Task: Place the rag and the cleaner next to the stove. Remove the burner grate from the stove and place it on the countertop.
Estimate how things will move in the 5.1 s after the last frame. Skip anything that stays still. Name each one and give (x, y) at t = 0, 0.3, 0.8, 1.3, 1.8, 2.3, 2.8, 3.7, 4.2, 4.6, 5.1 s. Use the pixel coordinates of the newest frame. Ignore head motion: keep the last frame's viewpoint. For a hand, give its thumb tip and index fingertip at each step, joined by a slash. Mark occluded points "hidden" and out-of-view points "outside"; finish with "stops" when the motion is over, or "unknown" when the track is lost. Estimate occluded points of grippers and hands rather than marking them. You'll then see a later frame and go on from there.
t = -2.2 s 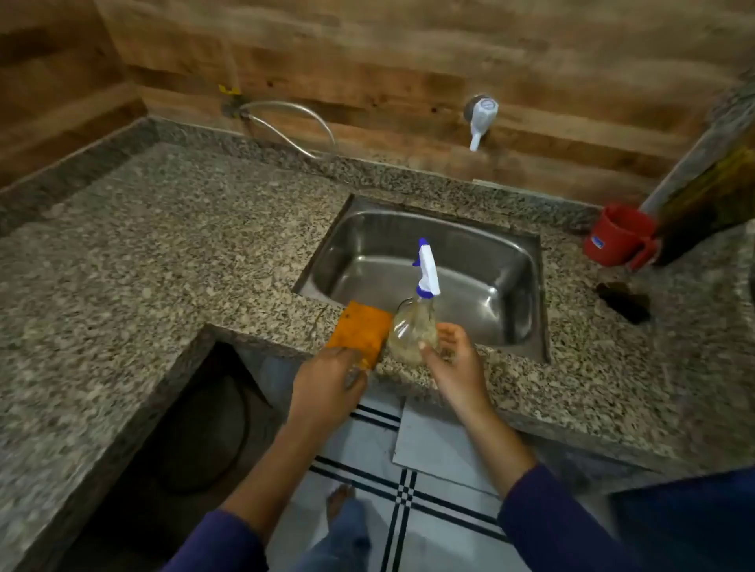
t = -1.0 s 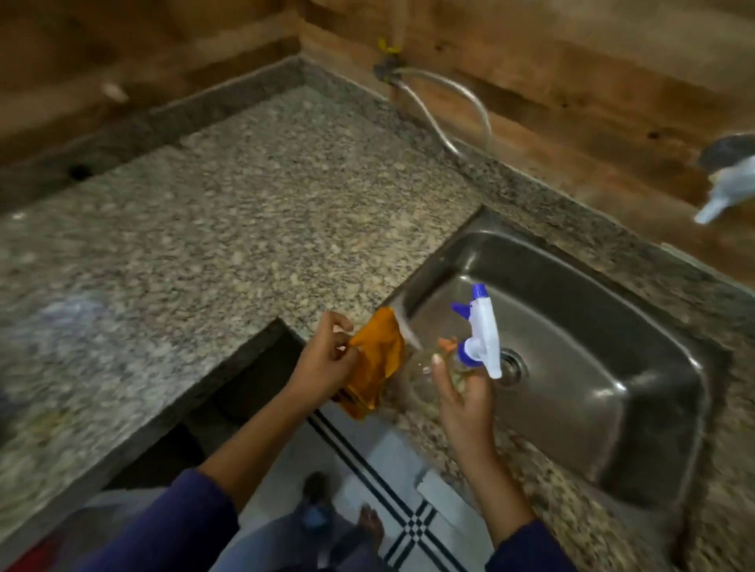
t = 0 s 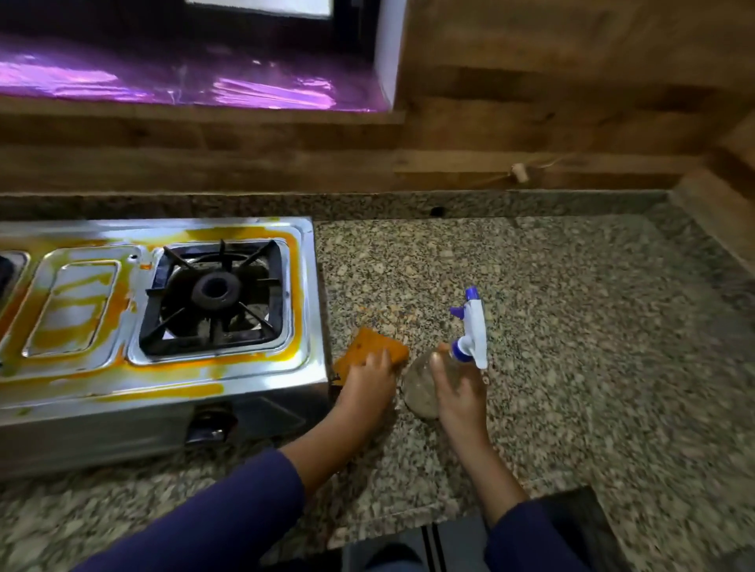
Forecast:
orange rag: (370, 350) (368, 371) (360, 410) (355, 434) (343, 428) stops
black square burner grate: (215, 297) (215, 297) (215, 297) (215, 297) (215, 297) (214, 296) (194, 285) (61, 303) outside outside outside
black square burner grate: (6, 277) (6, 277) (6, 277) (6, 277) (6, 277) (6, 277) (6, 277) outside outside outside outside
left hand: (383, 379)/(392, 360) (370, 409)/(401, 382) (357, 450)/(383, 408) (344, 509)/(350, 482) (126, 453)/(143, 424) (83, 458)/(106, 418) (51, 417)/(71, 391) outside outside outside outside
right hand: (433, 357)/(435, 353) (430, 359)/(434, 351) (435, 370)/(445, 361) (396, 430)/(399, 417) (207, 366)/(206, 369) (252, 312)/(264, 306) (236, 302)/(239, 295) (115, 317)/(112, 310) outside outside outside

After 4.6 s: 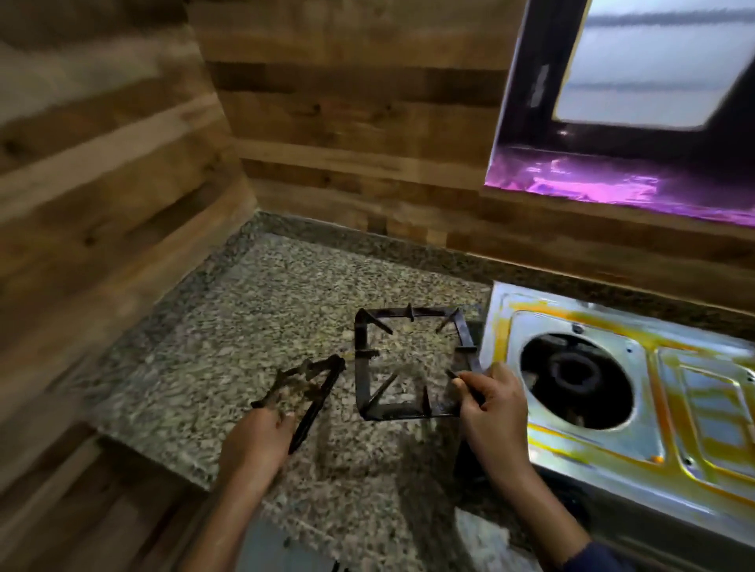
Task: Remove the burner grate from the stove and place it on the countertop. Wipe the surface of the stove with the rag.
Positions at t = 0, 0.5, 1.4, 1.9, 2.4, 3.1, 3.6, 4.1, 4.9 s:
black square burner grate: (415, 363) (370, 377) (385, 388) (468, 389) stops
black square burner grate: (300, 397) (274, 392) (278, 386) stops
left hand: (288, 413)/(278, 447) (277, 406)/(272, 429) (423, 376)/(403, 346) outside outside outside outside outside outside
right hand: (459, 384)/(457, 379) (401, 407)/(394, 407) (467, 366)/(463, 351) outside outside outside outside outside outside

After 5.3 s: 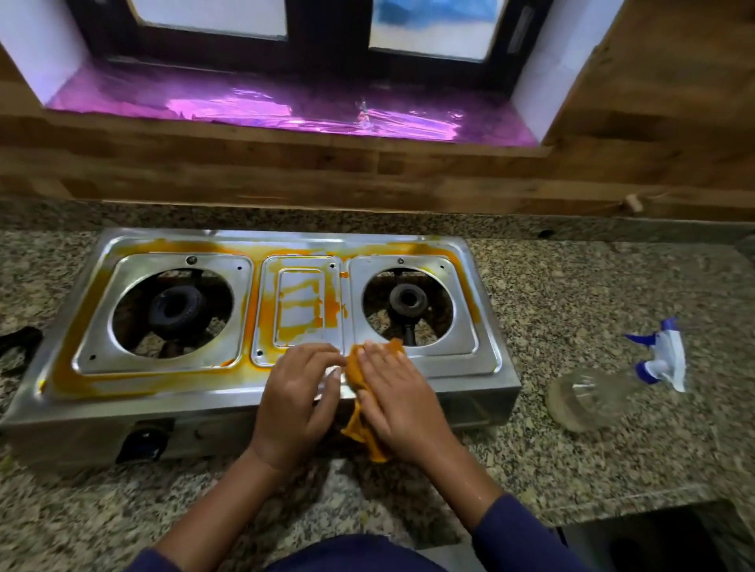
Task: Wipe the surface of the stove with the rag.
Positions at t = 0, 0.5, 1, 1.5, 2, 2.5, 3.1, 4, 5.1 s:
orange rag: (363, 395) (464, 342) (440, 263) (460, 314) (416, 241) (402, 249) (342, 260) (305, 280) (234, 285)
left hand: (336, 368)/(342, 362) (412, 390)/(415, 364) (412, 381)/(418, 360) (411, 383)/(415, 348) (411, 379)/(414, 347) (411, 382)/(412, 349) (395, 393)/(398, 363) (342, 410)/(345, 370) (219, 438)/(223, 393)
right hand: (361, 389)/(360, 348) (465, 331)/(477, 303) (436, 255)/(447, 234) (454, 307)/(460, 279) (410, 232)/(420, 217) (393, 243)/(392, 218) (329, 262)/(321, 234) (311, 290)/(283, 273) (247, 295)/(223, 280)

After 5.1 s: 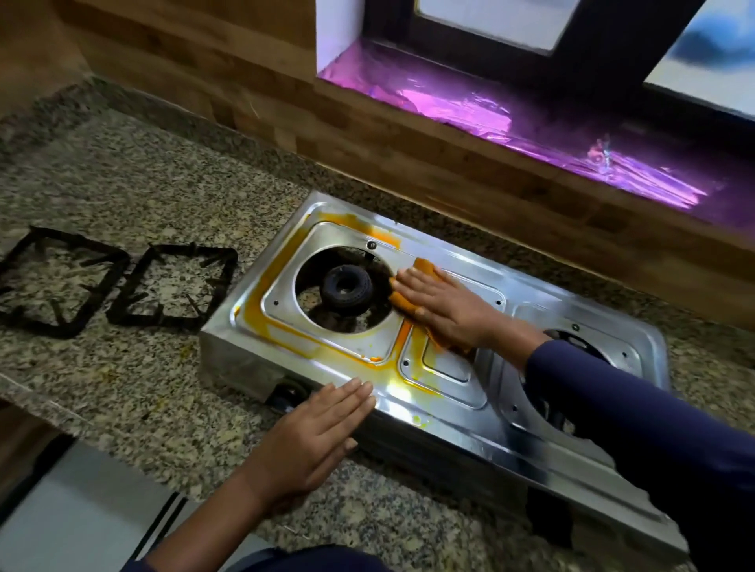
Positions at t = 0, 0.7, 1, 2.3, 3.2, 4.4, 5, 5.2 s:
orange rag: (419, 297) (380, 364) (299, 325) (173, 348) (214, 322) (384, 209) (402, 219) (384, 214)
left hand: (352, 435)/(370, 395) (222, 371)/(232, 333) (200, 357)/(210, 319) (80, 248)/(162, 241) (149, 228)/(219, 239) (278, 286)/(284, 257) stops
right hand: (416, 306)/(398, 280) (345, 349)/(366, 314) (264, 316)/(294, 283) (180, 331)/(170, 331) (228, 326)/(218, 299) (361, 204)/(383, 194) (407, 230)/(414, 213) (378, 210)/(383, 202)

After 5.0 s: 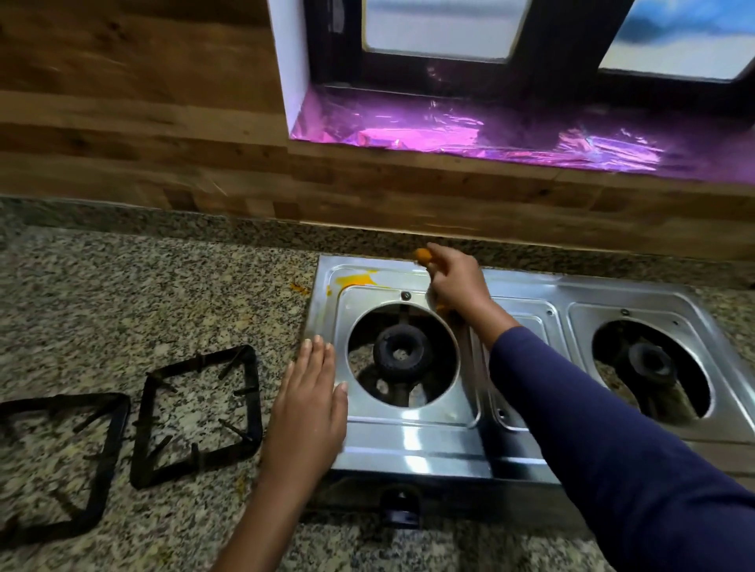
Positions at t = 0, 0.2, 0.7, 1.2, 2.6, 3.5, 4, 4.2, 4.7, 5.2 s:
orange rag: (423, 257) (404, 257) (322, 291) (303, 301) (294, 420) (411, 449) (751, 466) outside outside outside
left hand: (340, 383)/(328, 344) (341, 382)/(329, 342) (341, 383)/(303, 345) (329, 389)/(273, 334) (217, 382)/(270, 365) (370, 413)/(354, 373) (668, 458)/(648, 408) outside/(746, 426) outside outside
right hand: (434, 267)/(433, 247) (399, 256)/(397, 244) (316, 304)/(306, 280) (299, 322)/(287, 290) (283, 454)/(268, 412) (420, 487)/(401, 441) outside/(742, 451) outside outside outside

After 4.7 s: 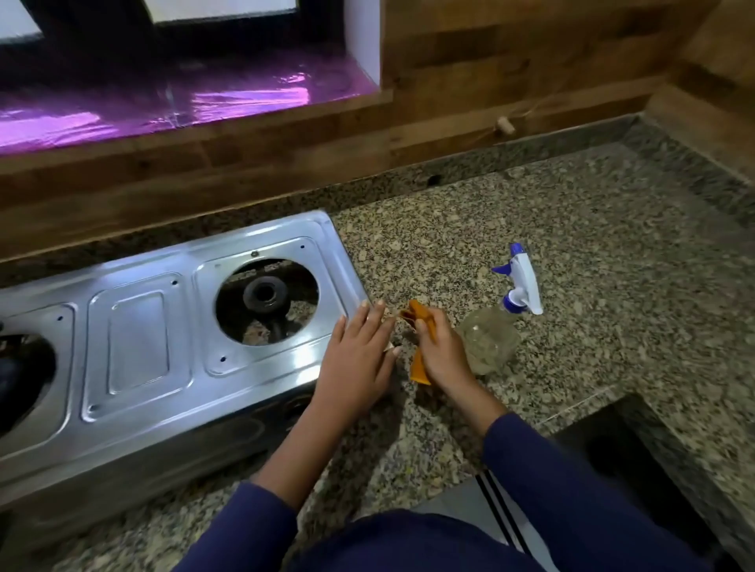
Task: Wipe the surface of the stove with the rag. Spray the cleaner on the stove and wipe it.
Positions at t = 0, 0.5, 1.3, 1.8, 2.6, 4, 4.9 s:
orange rag: (419, 342) (417, 345) (424, 363) stops
clear spray bottle with white and blue trigger: (495, 327) (495, 327) (498, 348) (457, 397) (334, 505) (356, 477) (248, 473)
left hand: (395, 349)/(390, 318) (395, 348)/(389, 319) (396, 350)/(388, 320) (343, 372)/(339, 332) (184, 398)/(188, 353) (159, 393)/(169, 352) (42, 454)/(29, 418)
right hand: (418, 318)/(418, 309) (406, 349)/(411, 323) (499, 307)/(509, 278) (445, 339)/(429, 319) (247, 472)/(235, 464) (289, 430)/(284, 413) (144, 452)/(142, 437)

